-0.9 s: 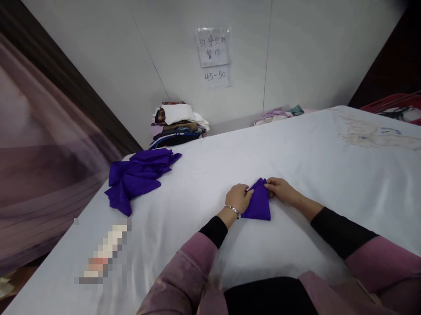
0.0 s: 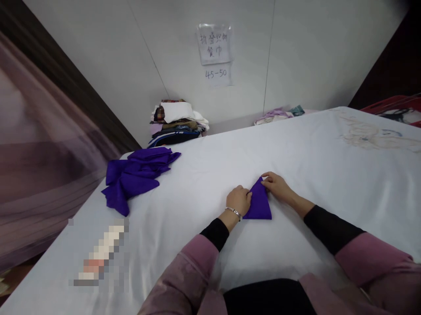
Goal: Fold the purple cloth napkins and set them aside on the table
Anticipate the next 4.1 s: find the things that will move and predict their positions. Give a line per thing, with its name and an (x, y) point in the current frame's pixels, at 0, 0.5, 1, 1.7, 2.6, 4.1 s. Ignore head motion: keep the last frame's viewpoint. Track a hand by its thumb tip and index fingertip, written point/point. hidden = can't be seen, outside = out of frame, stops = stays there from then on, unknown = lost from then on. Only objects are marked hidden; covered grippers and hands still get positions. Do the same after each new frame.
left hand: (250, 193)/(250, 196) (250, 192)/(248, 196) (266, 208)/(263, 195) (266, 210)/(262, 194) (266, 211)/(260, 192) (225, 221)/(230, 211)
right hand: (262, 183)/(261, 178) (262, 182)/(260, 178) (262, 181)/(260, 177) (262, 179)/(262, 175) (250, 195)/(248, 181) (251, 198)/(248, 184)

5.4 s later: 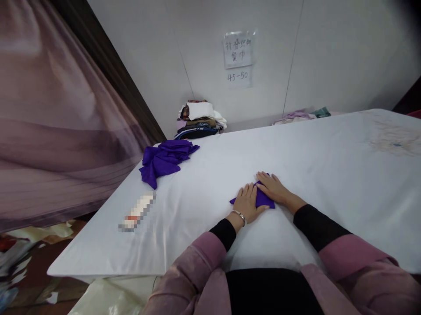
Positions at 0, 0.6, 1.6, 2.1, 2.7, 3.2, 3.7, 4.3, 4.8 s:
purple triangular folded napkin: (259, 197) (259, 195) (244, 183) (248, 185) (244, 185) stops
left hand: (269, 205)/(258, 186) (267, 208)/(259, 187) (247, 181)/(246, 181) (249, 187)/(246, 176) (252, 196)/(248, 180) (254, 194)/(248, 179) (251, 195)/(249, 178) (225, 205)/(223, 196) (222, 201)/(224, 200)
right hand: (258, 184)/(255, 175) (262, 178)/(258, 171) (262, 180)/(257, 177) (261, 184)/(267, 186) (240, 206)/(239, 181) (265, 198)/(261, 179) (243, 197)/(240, 178) (246, 198)/(242, 181) (246, 198)/(242, 181)

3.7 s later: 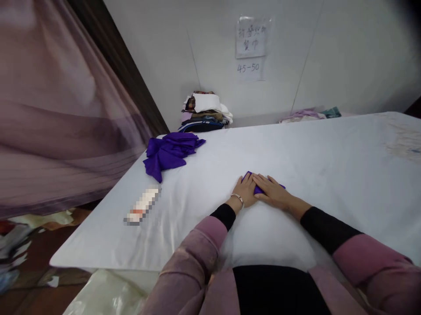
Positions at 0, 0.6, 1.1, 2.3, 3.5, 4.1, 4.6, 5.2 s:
left hand: (260, 195)/(258, 177) (234, 204)/(232, 194) (231, 200)/(233, 198) (264, 190)/(252, 176) (273, 192)/(262, 176) (265, 191)/(263, 177) (268, 194)/(264, 175) (265, 194)/(258, 175)
right hand: (253, 197)/(250, 177) (255, 197)/(251, 180) (256, 197)/(251, 180) (265, 200)/(260, 180) (277, 201)/(272, 182) (249, 200)/(246, 178) (247, 188)/(245, 172) (258, 190)/(257, 175)

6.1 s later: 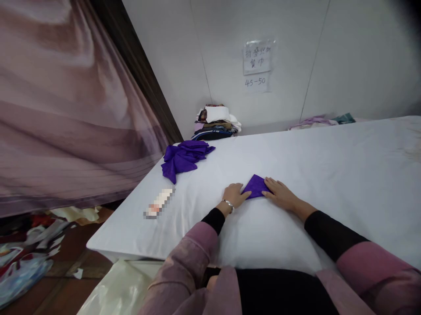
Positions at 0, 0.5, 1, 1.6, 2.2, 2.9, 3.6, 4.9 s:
purple triangular folded napkin: (257, 187) (258, 186) (264, 172) (258, 200) (259, 200) (259, 201) (258, 201) (256, 202)
left hand: (251, 192)/(245, 185) (260, 184)/(257, 184) (258, 174)/(258, 173) (252, 210)/(260, 204) (271, 206)/(267, 191) (271, 207)/(269, 193) (270, 207)/(270, 188) (226, 195)/(231, 194)
right hand: (262, 193)/(262, 181) (264, 188)/(263, 178) (271, 173)/(267, 168) (275, 203)/(266, 200) (289, 186)/(285, 184) (278, 186)/(275, 183) (260, 202)/(257, 186) (259, 204)/(256, 189)

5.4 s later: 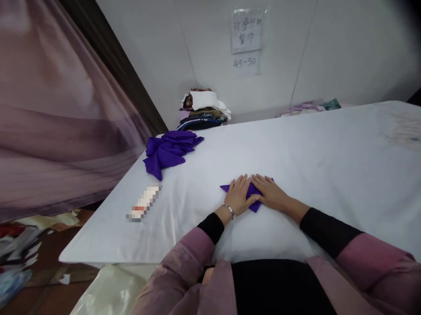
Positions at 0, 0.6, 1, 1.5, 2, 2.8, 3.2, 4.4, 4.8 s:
left hand: (257, 197)/(251, 179) (266, 195)/(255, 178) (275, 202)/(264, 181) unknown
right hand: (251, 196)/(248, 179) (258, 189)/(255, 175) (276, 172)/(274, 164) (270, 176)/(275, 183) (269, 178)/(274, 184) (255, 200)/(251, 179) (260, 196)/(257, 178) unknown

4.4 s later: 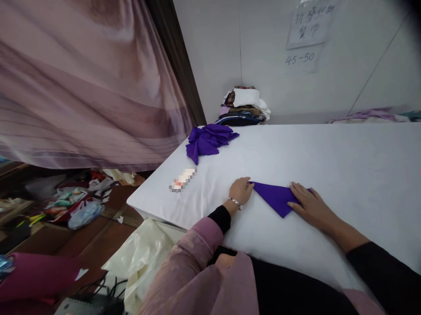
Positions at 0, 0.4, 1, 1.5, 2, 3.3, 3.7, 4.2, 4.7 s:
purple triangular folded napkin: (281, 197) (274, 191) (269, 189) (270, 189) (271, 189) (271, 189) (276, 182) (275, 184) (272, 184)
left hand: (252, 184)/(250, 179) (247, 177)/(249, 178) (280, 208)/(273, 186) unknown

